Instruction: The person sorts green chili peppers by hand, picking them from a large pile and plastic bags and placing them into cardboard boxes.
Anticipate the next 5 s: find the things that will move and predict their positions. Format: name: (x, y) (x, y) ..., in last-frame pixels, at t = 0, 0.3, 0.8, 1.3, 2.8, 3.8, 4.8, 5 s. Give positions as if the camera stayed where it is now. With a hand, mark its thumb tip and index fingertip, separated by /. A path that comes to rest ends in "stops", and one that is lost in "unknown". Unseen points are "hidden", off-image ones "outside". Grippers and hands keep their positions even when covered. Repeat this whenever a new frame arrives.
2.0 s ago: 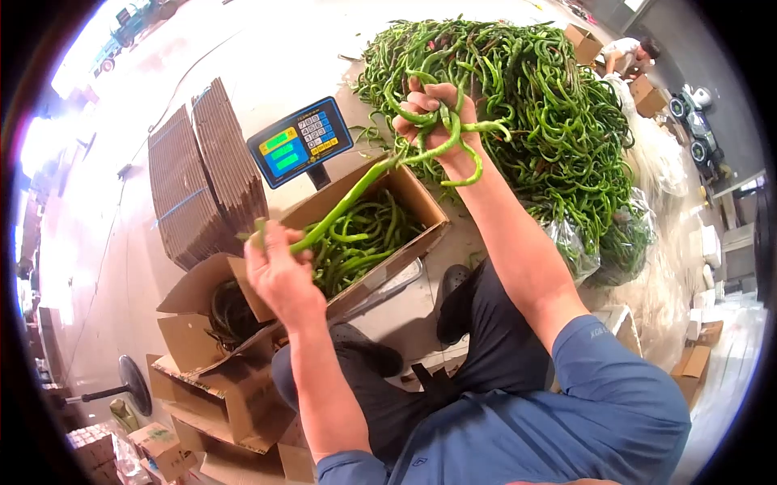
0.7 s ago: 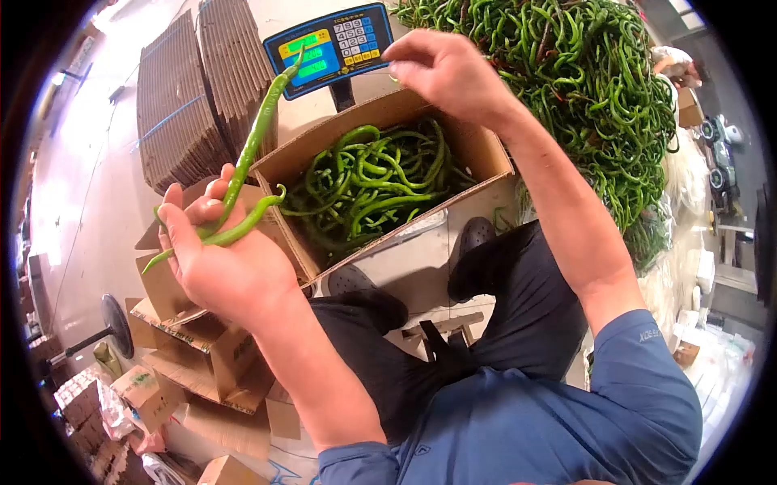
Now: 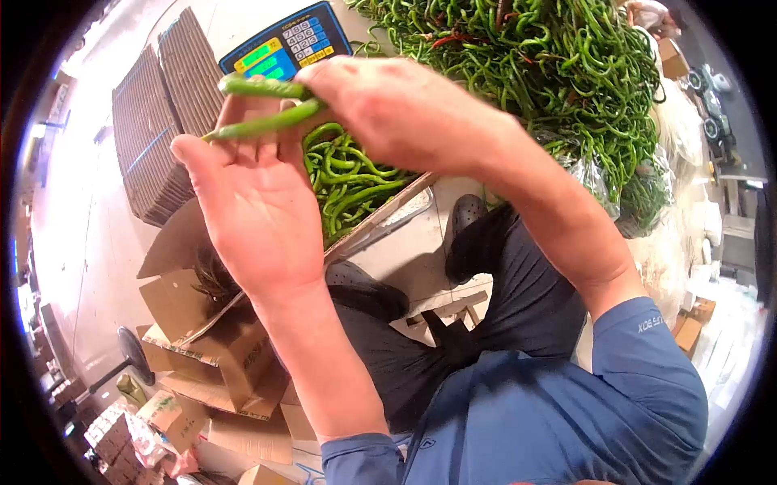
pair of long green chili peppers: (272, 105) (597, 73) (656, 309) hidden hidden hidden hidden hidden
small bunch of green chili peppers: hidden hidden hidden (554, 310) (594, 270) (557, 168) hidden hidden
left hand: (191, 148)/(237, 100) (201, 154)/(206, 141) (350, 151)/(345, 138) (587, 240)/(588, 230) (582, 236)/(586, 233) (571, 289)/(577, 274) (540, 247)/(544, 217) (563, 250)/(556, 214)
right hand: (341, 100)/(331, 89) (615, 112)/(612, 94) (652, 321)/(658, 316) (552, 319)/(560, 310) (603, 265)/(594, 259) (592, 142)/(555, 118) (583, 261)/(582, 254) (530, 316)/(530, 316)

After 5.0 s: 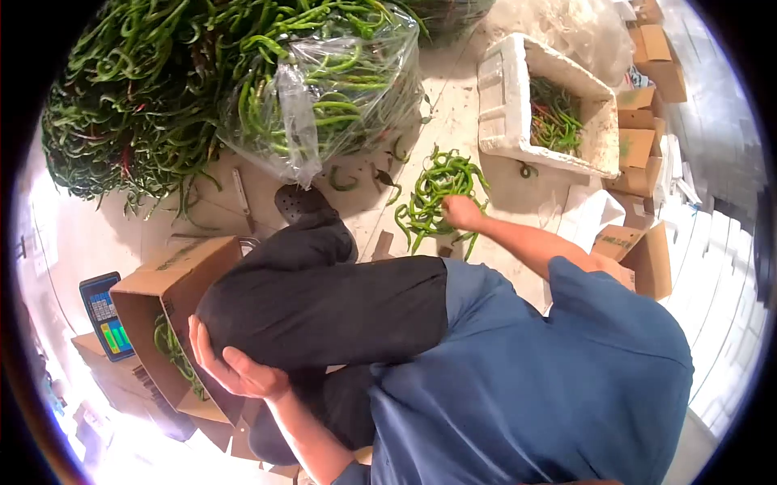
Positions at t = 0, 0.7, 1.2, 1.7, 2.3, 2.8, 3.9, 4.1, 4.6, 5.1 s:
curved chili scraps with leaves: (342, 183) (342, 183) (342, 183) (338, 182) (360, 201) (555, 104) hidden hidden hidden hidden
bent green chili pepper: hidden hidden hidden hidden hidden hidden (312, 212) (367, 194) (374, 154) (116, 345)
left hand: (225, 351)/(196, 324) (228, 337)/(198, 304) (230, 342)/(197, 310) (227, 354)/(197, 326) (224, 361)/(195, 330) (228, 359)/(197, 330) (223, 370)/(198, 342) (227, 372)/(198, 342) (229, 365)/(199, 335) (228, 374)/(199, 349)
right hand: (443, 211)/(446, 207) (393, 185)/(399, 180) (364, 181)/(386, 163) (345, 192)/(344, 181) (374, 209)/(371, 201) (555, 124)/(554, 115) (330, 210)/(328, 203) (367, 200)/(368, 199) (375, 153)/(367, 158) (119, 350)/(133, 345)

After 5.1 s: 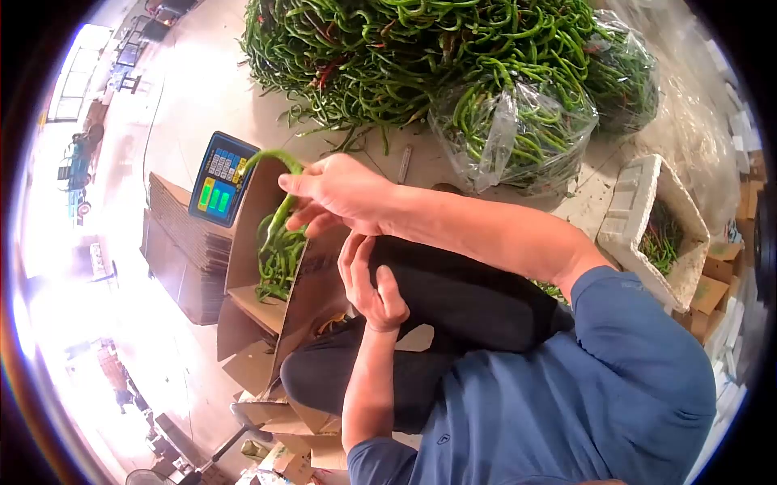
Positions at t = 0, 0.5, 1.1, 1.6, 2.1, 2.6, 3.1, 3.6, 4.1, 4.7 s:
large bunch of curly green chili peppers: (561, 256) (561, 256) (561, 256) (560, 243) (565, 240) (603, 231) (563, 161) (228, 247) (222, 229) (236, 247)
left hand: (383, 269)/(367, 236) (387, 269)/(370, 231) (411, 255)/(388, 215) (403, 253)/(385, 214) (403, 249)/(383, 212) (412, 240)/(398, 204) (373, 231)/(366, 203) (178, 259)/(195, 218) (202, 242)/(195, 221) (211, 253)/(194, 237)
right hand: (294, 179)/(297, 191) (580, 239)/(589, 225) (568, 274)/(582, 288) (561, 236)/(583, 253) (567, 243)/(571, 244) (609, 238)/(609, 232) (566, 174)/(540, 152) (218, 280)/(215, 259) (214, 251)/(219, 249) (234, 255)/(238, 253)

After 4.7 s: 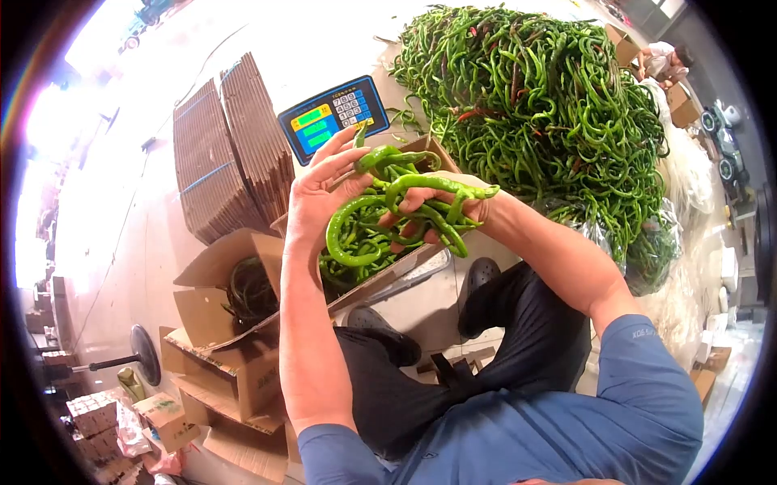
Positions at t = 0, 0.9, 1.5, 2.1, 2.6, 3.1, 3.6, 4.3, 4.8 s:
large bunch of curly green chili peppers: (403, 200) (399, 200) (392, 194) (389, 202) (396, 208) (398, 199) (404, 187) (381, 227) (381, 227)
long arched green chili pepper: hidden hidden hidden (366, 165) (339, 142) (314, 120) (286, 117) (267, 127) (380, 147)
left hand: (370, 181)/(364, 149) (366, 186)/(360, 170) (355, 166)/(352, 162) (355, 174)/(350, 178) (320, 159)/(313, 159) (280, 156)/(287, 154) (252, 163)/(263, 161) (238, 174)/(248, 172) (334, 170)/(329, 157)
right hand: (405, 206)/(386, 205) (391, 201)/(382, 204) (387, 199)/(382, 200) (391, 211)/(387, 208) (394, 214)/(390, 207) (401, 197)/(393, 189) (416, 186)/(415, 172) (382, 203)/(382, 185) (450, 172)/(454, 132)

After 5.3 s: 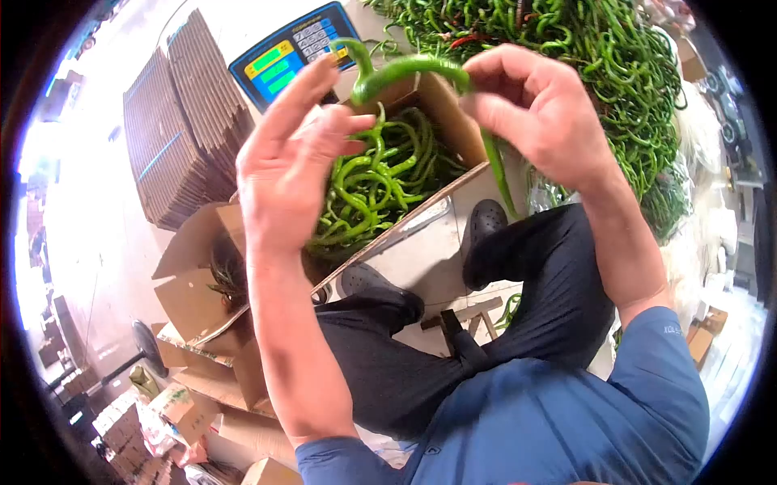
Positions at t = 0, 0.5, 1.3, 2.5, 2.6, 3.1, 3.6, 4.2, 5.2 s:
long arched green chili pepper: (447, 70) (688, 246) (612, 346) hidden hidden hidden hidden hidden hidden
tangled bunch of green chili peppers: (510, 310) (510, 310) (510, 310) (516, 312) (519, 313) (525, 308) (522, 305) (531, 306) (538, 294)
left hand: (332, 105)/(323, 64) (387, 166)/(384, 126) (274, 280)/(249, 268) (300, 308)/(297, 307) (291, 307)/(285, 305) (290, 306)/(285, 304) (283, 304)/(279, 304) (293, 299)/(292, 301) (295, 301)/(297, 302)
right hand: (474, 100)/(465, 84) (698, 269)/(702, 266) (537, 355)/(544, 355) (536, 329)/(538, 329) (537, 329)/(538, 327) (527, 331)/(537, 316) (524, 326)/(535, 314) (537, 325)/(541, 315) (545, 300)/(552, 295)

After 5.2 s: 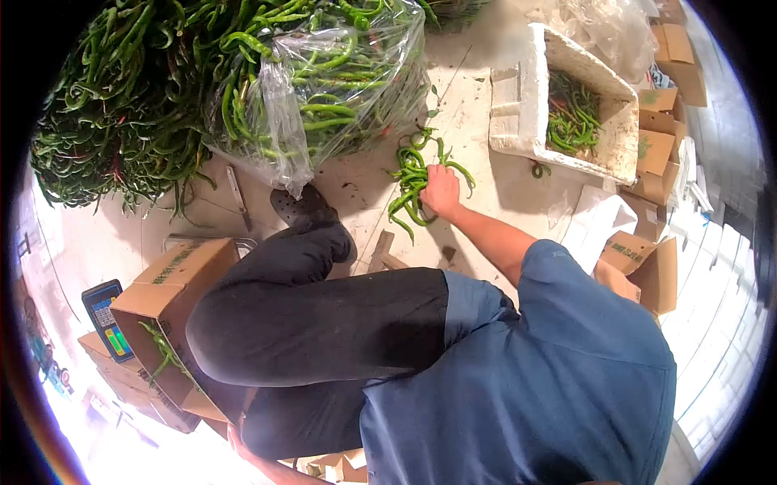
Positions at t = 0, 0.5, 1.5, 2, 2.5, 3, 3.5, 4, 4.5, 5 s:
tangled bunch of green chili peppers: (418, 186) (422, 186) (197, 297) (109, 401) (152, 397) (172, 360) (168, 354) stops
short curved green chili pepper: hidden hidden hidden hidden (147, 416) (154, 388) (123, 407) (50, 267) (595, 88) hidden
left hand: (232, 426)/(238, 420) (236, 425)/(236, 421) (169, 412)/(159, 399) (151, 460)/(143, 457) (148, 425)/(148, 415) (158, 406)/(163, 399) (152, 448)/(145, 437) (173, 375)/(164, 364) (188, 372)/(158, 360) (187, 396)/(172, 393)
right hand: (427, 188)/(431, 174) (438, 181)/(443, 174) (227, 365)/(183, 340) (130, 427)/(120, 417) (150, 399)/(144, 384) (163, 364)/(155, 360) (138, 409)/(139, 401) (87, 289)/(89, 273) (582, 104)/(583, 106) (416, 221)/(426, 215)

